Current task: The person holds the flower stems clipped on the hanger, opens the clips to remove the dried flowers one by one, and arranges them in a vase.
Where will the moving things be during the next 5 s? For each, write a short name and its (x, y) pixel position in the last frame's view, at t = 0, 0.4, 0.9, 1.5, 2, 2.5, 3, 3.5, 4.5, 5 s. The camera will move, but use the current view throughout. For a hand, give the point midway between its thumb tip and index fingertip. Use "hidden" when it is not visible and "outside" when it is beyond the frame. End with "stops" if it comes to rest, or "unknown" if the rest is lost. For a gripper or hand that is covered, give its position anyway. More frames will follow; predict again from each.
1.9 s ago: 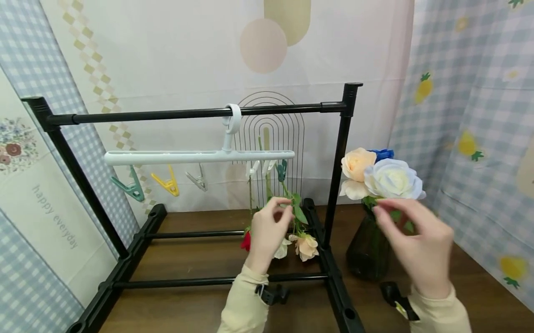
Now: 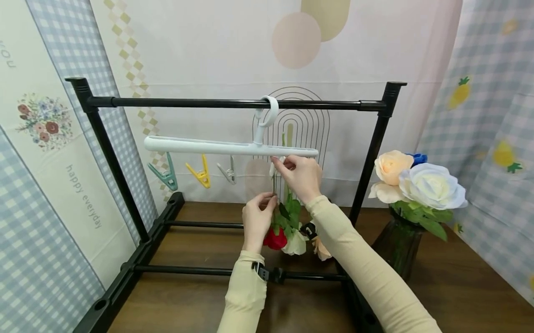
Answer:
red rose: (275, 239) (270, 240) (246, 252) (209, 255) (213, 245) (240, 220) (315, 217) (416, 203) outside (486, 143)
left hand: (279, 195) (273, 196) (260, 205) (253, 224) (261, 230) (325, 254) (381, 329) (401, 321) (397, 234) (402, 231)
right hand: (279, 165) (280, 165) (285, 174) (272, 206) (269, 229) (300, 226) (356, 236) (427, 234) (458, 184) (440, 198)

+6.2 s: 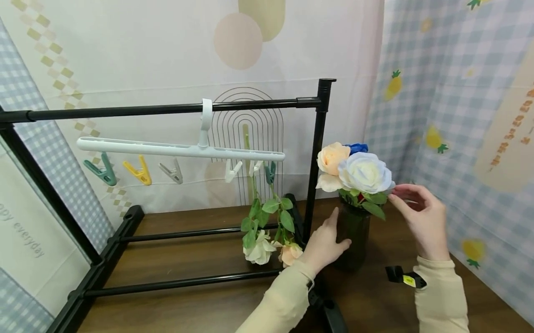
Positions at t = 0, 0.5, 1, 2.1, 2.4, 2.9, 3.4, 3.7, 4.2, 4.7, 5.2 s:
cream white rose: (259, 248) (259, 248) (259, 248) (263, 246) (264, 262) (263, 278) (247, 271) (222, 268) (179, 261) (143, 274) (135, 270)
pale blue clip hanger: (193, 151) (193, 151) (193, 151) (193, 151) (193, 151) (197, 153) (197, 153) (204, 152) stops
left hand: (345, 223) (320, 217) (261, 196) (258, 185) (258, 187) (259, 191) (256, 192) (256, 191) (240, 200) (218, 220) (223, 231)
right hand: (394, 192) (405, 187) (405, 189) (257, 185) (257, 175) (259, 169) (257, 171) (260, 170) (264, 169) (266, 182) (234, 227)

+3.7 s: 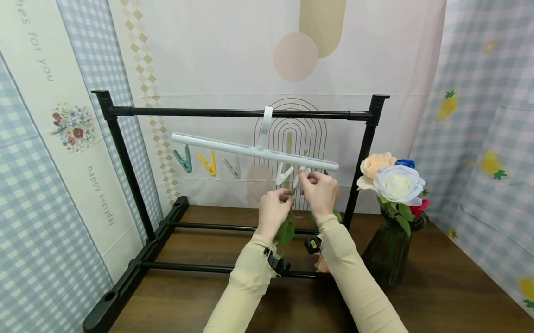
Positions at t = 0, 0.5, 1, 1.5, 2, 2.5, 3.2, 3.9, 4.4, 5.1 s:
cream white rose: (257, 262) (220, 250) (189, 256) (185, 250) (192, 231) (216, 207) (326, 112) (482, 58) (484, 84) (468, 119)
left hand: (296, 194) (280, 201) (259, 216) (263, 227) (271, 231) (312, 222) (341, 245) (385, 239) (394, 227) (396, 224)
right hand: (303, 174) (306, 174) (307, 186) (274, 224) (283, 229) (305, 225) (376, 208) (438, 179) (425, 186) (419, 206)

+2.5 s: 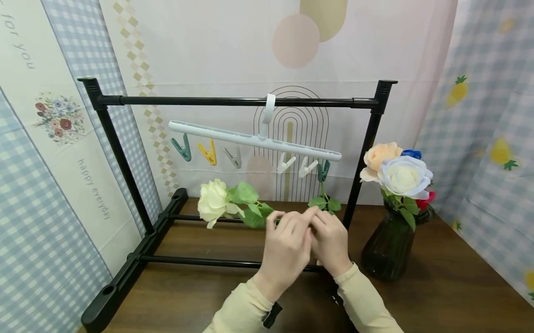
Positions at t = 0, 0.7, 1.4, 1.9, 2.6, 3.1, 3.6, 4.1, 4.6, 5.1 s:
cream white rose: (214, 202) (328, 100) (502, 37) (501, 68) (481, 106) (457, 122) (454, 168) stops
left hand: (313, 217) (343, 240) (389, 233) (398, 221) (400, 217) (400, 218) (397, 219) (380, 229) (321, 192) (323, 186)
right hand: (306, 219) (381, 202) (448, 171) (432, 178) (425, 199) (433, 204) (472, 204) (425, 207) (341, 193) (325, 170)

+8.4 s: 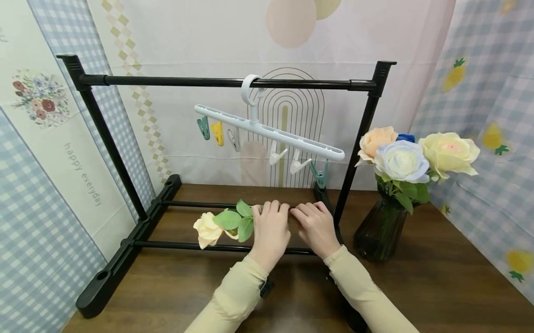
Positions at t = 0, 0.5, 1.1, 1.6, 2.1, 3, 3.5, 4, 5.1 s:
peach rose: (209, 229) (232, 219) (298, 229) (411, 153) (452, 81) (447, 117) (417, 129) (424, 148) (397, 169)
left hand: (287, 213) (349, 252) (354, 290) (367, 252) (381, 219) (389, 208) stops
right hand: (295, 213) (320, 213) (369, 220) (405, 195) (412, 178) (410, 188) (405, 194) stops

